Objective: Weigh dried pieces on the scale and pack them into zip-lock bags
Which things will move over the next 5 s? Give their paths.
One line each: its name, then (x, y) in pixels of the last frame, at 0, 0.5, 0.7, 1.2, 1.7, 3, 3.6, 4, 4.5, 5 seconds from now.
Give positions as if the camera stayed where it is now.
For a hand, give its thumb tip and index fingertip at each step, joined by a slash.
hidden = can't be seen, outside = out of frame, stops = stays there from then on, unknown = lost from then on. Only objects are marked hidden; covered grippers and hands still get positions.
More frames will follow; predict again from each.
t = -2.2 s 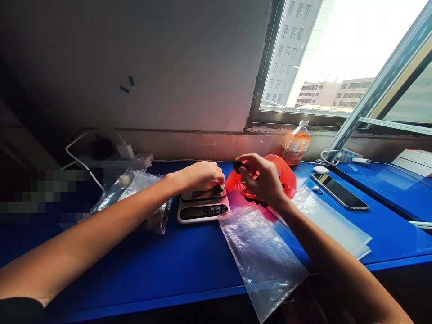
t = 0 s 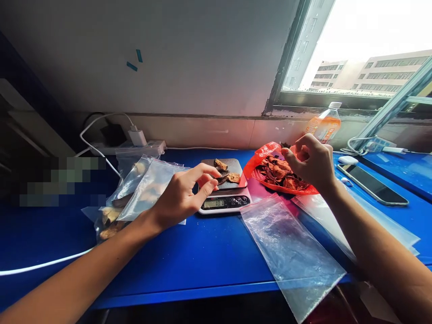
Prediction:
clear zip-lock bag: (292, 252) (294, 254) (294, 250) (294, 260) (237, 280) (171, 256) (182, 247) (179, 249) (199, 241) (196, 241)
handful of dried brown pieces: (226, 172) (226, 172) (226, 172) (226, 172) (226, 172) (212, 170) (217, 158) (191, 177) (202, 179) (207, 179)
left hand: (215, 182)/(218, 178) (214, 185)/(219, 185) (212, 185)/(218, 184) (215, 190)/(221, 187) (227, 204)/(231, 205) (175, 195)/(176, 197) (183, 190)/(184, 193) (187, 185)/(189, 187) (191, 188)/(192, 191) (194, 189)/(201, 192)
right hand: (287, 152)/(299, 156) (258, 207)/(258, 207) (256, 207)/(256, 206) (256, 211)/(255, 214) (239, 209)/(243, 211) (205, 175)/(212, 167) (203, 149)/(212, 156) (178, 158)/(196, 176) (187, 170)/(202, 173) (195, 176)/(204, 171)

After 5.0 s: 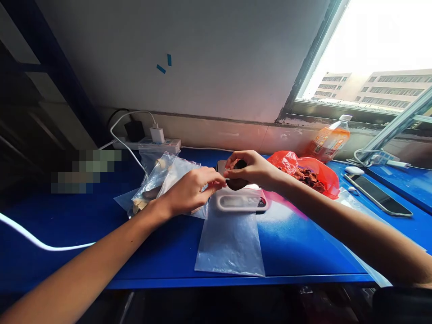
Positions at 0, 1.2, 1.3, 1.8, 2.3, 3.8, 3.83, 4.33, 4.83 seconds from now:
clear zip-lock bag: (230, 230) (232, 231) (230, 233) (223, 230) (217, 221) (229, 213) (229, 215) (232, 229) (234, 230)
handful of dried brown pieces: (237, 176) (232, 172) (233, 168) (232, 164) (235, 206) (238, 211) (239, 212) (239, 231) (240, 228)
left hand: (220, 186)/(225, 189) (226, 185)/(225, 188) (228, 186)/(226, 190) (226, 186)/(225, 188) (216, 171)/(215, 173) (219, 170)/(220, 164) (219, 170)/(220, 165) (225, 182)/(222, 171) (227, 182)/(217, 176)
right hand: (223, 174)/(228, 170) (231, 161)/(224, 166) (233, 160)/(226, 162) (231, 168)/(225, 153) (234, 168)/(229, 176) (252, 182)/(248, 180) (253, 181)/(248, 177) (236, 186)/(227, 170) (232, 183)/(227, 170)

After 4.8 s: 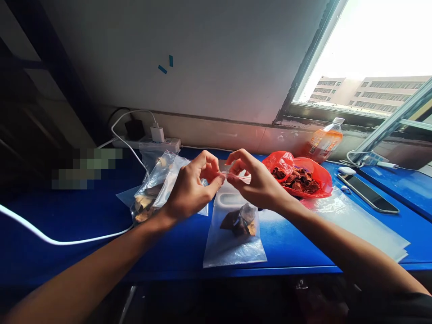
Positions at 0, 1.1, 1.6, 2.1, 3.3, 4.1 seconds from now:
clear zip-lock bag: (234, 223) (191, 183) (190, 183) (187, 178) (192, 182) (192, 182)
handful of dried brown pieces: (240, 221) (196, 188) (195, 188) (194, 183) (200, 184) (200, 184)
left hand: (227, 178)/(219, 173) (178, 153)/(172, 149) (179, 155)/(173, 149) (178, 151)/(178, 145) (201, 172)/(203, 168) (202, 176)/(203, 170)

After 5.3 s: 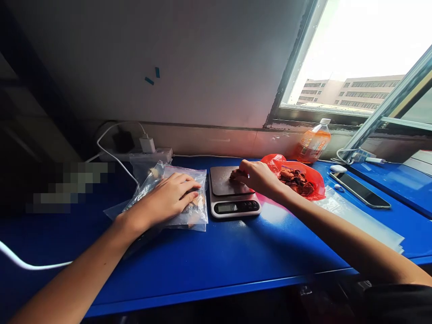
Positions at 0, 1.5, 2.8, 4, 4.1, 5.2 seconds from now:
dried tan-brown piece: hidden hidden hidden (292, 161) (297, 159) (218, 181)
left hand: (197, 193)/(202, 188) (192, 192)/(195, 187) (192, 191)/(195, 185) (192, 193)/(196, 187) (193, 192)/(196, 187) (194, 186)/(198, 180)
right hand: (236, 175)/(242, 176) (289, 172)/(287, 173) (282, 170)/(283, 171) (299, 163)/(295, 160) (310, 158)/(305, 155) (269, 177)/(267, 176)

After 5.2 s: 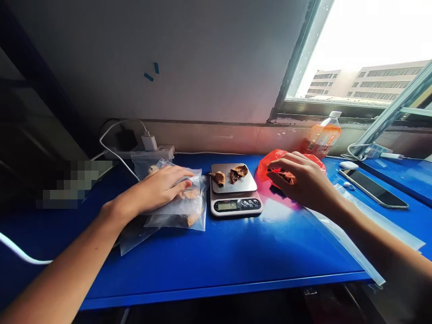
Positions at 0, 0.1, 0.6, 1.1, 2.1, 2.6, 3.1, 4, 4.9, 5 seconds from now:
dried tan-brown piece: (218, 178) (218, 178) (227, 176) stops
left hand: (193, 183)/(198, 177) (203, 182)/(206, 175) (224, 178)/(227, 174) (210, 186)/(212, 182) (213, 191)/(216, 187) (212, 187)/(215, 185) stops
right hand: (271, 174)/(269, 173) (294, 180)/(291, 178) (314, 199)/(310, 198) (281, 168)/(280, 174) (287, 162)/(287, 165) (279, 167)/(281, 174) (274, 165)/(276, 169) (274, 163)/(275, 163) unknown

